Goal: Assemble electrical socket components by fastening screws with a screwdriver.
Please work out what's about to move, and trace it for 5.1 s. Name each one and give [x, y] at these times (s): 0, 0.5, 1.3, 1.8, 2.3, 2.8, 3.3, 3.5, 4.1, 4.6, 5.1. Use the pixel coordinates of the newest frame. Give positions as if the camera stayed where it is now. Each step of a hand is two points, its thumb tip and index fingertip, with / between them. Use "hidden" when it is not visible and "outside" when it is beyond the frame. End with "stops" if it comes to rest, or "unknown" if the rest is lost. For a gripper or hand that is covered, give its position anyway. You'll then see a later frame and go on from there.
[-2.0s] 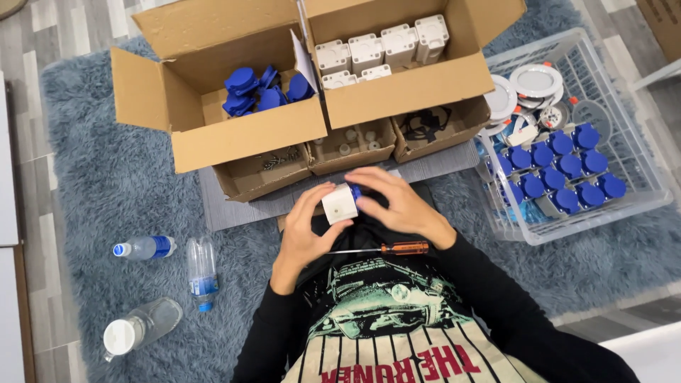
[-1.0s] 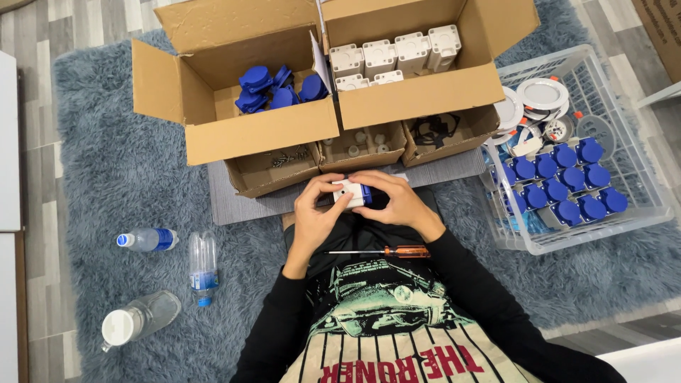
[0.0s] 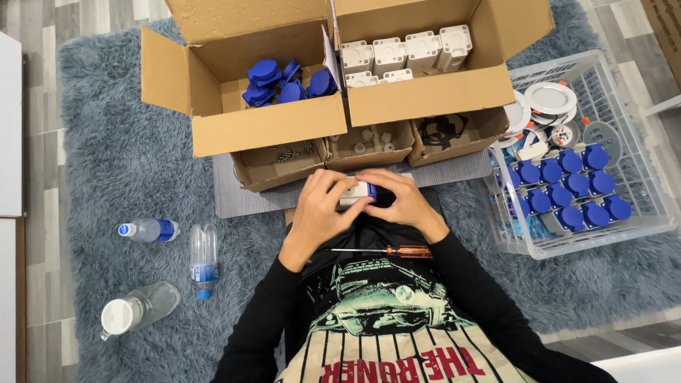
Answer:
orange-handled screwdriver: [388, 251] [388, 251] [388, 251] [388, 251] [388, 251] [388, 251] [387, 250] [389, 252] [451, 211] [459, 195] [458, 194]
small white plastic plug: hidden hidden hidden [308, 172] [308, 171] [310, 166] [325, 161] [348, 141] hidden hidden hidden
left hand: [365, 195]/[358, 187] [360, 191]/[363, 182] [350, 189]/[344, 183] [298, 169]/[318, 163] [302, 169]/[315, 159] [307, 167]/[311, 159] [343, 166]/[324, 166] [344, 152]/[342, 152] [375, 201]/[368, 179] [379, 193]/[370, 172] [379, 194]/[369, 173]
right hand: [360, 206]/[357, 178] [359, 207]/[358, 179] [359, 207]/[356, 179] [358, 207]/[357, 178] [358, 207]/[355, 178] [383, 218]/[384, 195] [394, 251]/[395, 242] [402, 259]/[398, 250] [474, 221]/[471, 208] [489, 197]/[485, 191] [488, 186]/[479, 189]

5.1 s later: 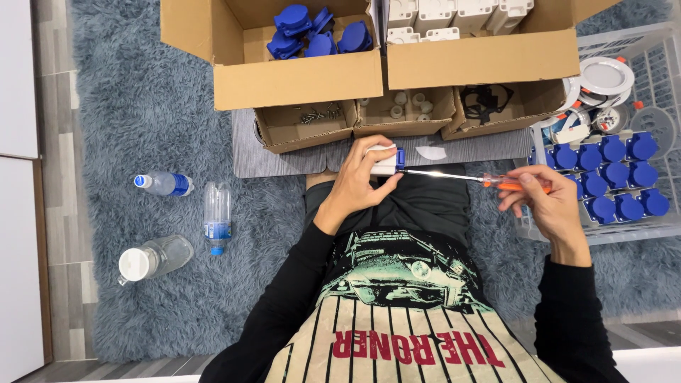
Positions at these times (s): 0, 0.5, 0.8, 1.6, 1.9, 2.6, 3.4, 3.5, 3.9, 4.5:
orange-handled screwdriver: [485, 181] [484, 179] [478, 183] [479, 181] [479, 180] [483, 178] [494, 176] [494, 176] [504, 170] [501, 169]
left hand: [400, 174]/[393, 151] [395, 175]/[392, 151] [393, 174]/[391, 152] [391, 175]/[389, 153] [392, 174]/[389, 154] [395, 174]/[390, 153] [398, 166]/[400, 160] [394, 167]/[395, 159] [328, 119]/[322, 116] [393, 181]/[389, 141]
right hand: [520, 175]/[509, 177] [508, 194]/[513, 184] [507, 174]/[495, 179] [504, 181]/[503, 169] [505, 170]/[496, 170] [509, 176]/[505, 170] [518, 188]/[524, 179] [519, 187]/[524, 178] [529, 186]/[532, 171] [539, 175]/[534, 167]

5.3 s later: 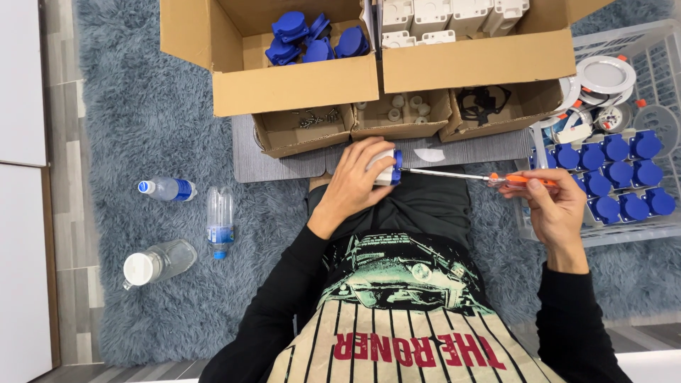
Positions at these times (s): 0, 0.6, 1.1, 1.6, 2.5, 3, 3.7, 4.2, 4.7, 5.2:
right hand: [531, 182]/[526, 174] [524, 181]/[518, 174] [517, 180]/[513, 175] [513, 186]/[504, 178] [510, 180]/[508, 176] [511, 171]/[500, 179] [511, 178]/[507, 173] [512, 177]/[502, 175] [513, 177]/[501, 174] [505, 193]/[510, 173]

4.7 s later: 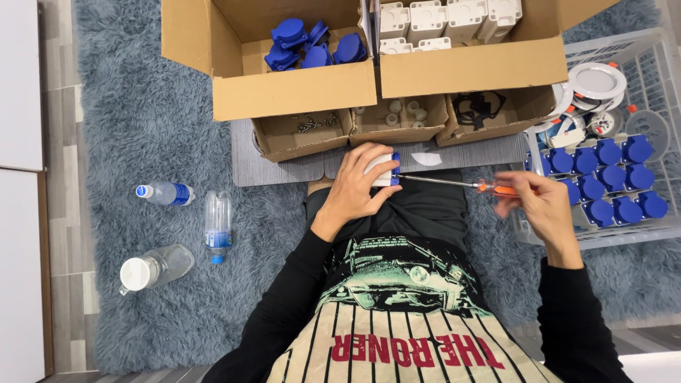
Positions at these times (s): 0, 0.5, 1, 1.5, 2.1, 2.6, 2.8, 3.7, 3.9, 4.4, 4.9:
orange-handled screwdriver: [480, 186] [481, 183] [482, 185] [490, 185] [498, 185] [503, 173] [501, 178] [486, 189] [484, 189] [481, 188] [477, 190]
left hand: [399, 186]/[396, 164] [399, 186]/[396, 163] [399, 186]/[396, 164] [400, 183]/[399, 161] [349, 149]/[346, 147] [374, 176]/[362, 161] [394, 187]/[385, 151] [395, 187]/[391, 173] [395, 186]/[392, 174] [394, 184]/[395, 174] [393, 185]/[398, 174]
right hand: [508, 181]/[497, 179] [501, 197]/[505, 177] [506, 200]/[509, 192] [515, 203]/[523, 198] [522, 200]/[530, 195] [530, 190]/[533, 178] [541, 181]/[536, 177] [529, 187]/[524, 183] [525, 188]/[520, 183] [521, 186]/[517, 182] [509, 193]/[506, 184]

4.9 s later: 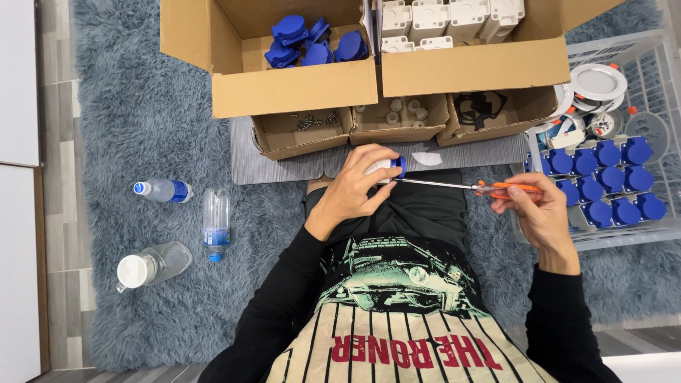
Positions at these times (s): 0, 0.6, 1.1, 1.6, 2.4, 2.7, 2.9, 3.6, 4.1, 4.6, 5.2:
orange-handled screwdriver: [479, 188] [475, 192] [477, 188] [478, 187] [477, 188] [478, 189] [479, 186] [478, 184] [479, 184] [482, 187] [492, 185]
right hand: [511, 191]/[508, 183] [508, 185]/[494, 189] [501, 204]/[509, 184] [502, 194]/[505, 181] [497, 199]/[499, 180] [504, 190]/[501, 183] [502, 200]/[508, 186] [501, 197]/[505, 179] [501, 195]/[503, 179] [504, 196]/[507, 184] [515, 196]/[521, 184]

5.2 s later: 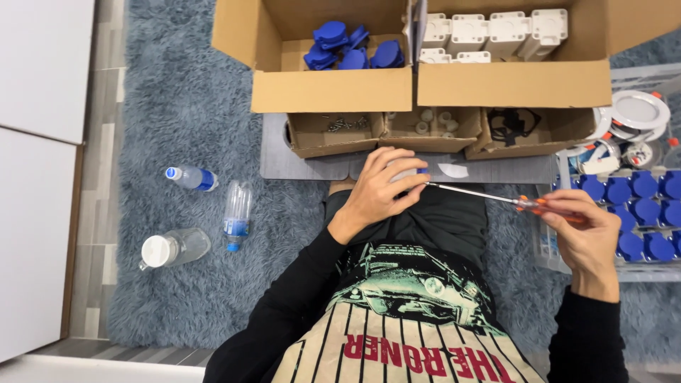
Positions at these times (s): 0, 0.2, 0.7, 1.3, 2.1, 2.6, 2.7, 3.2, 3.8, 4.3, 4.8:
orange-handled screwdriver: [519, 203] [524, 200] [534, 196] [524, 194] [509, 202] [504, 202] stops
left hand: [425, 184]/[427, 178] [417, 177]/[419, 169] [373, 140]/[361, 141] [419, 199]/[413, 163] [418, 191]/[419, 178] [417, 191]/[421, 179] [418, 191]/[421, 179] [417, 190]/[425, 179] stops
right hand: [542, 216]/[550, 204] [548, 214]/[555, 202] [555, 216]/[564, 198] [569, 202]/[565, 195] [554, 205]/[549, 199] [543, 198]/[534, 202] [537, 202]/[531, 202] [529, 219]/[534, 200] [529, 211]/[534, 195] [532, 204]/[531, 194] [534, 197]/[523, 196]

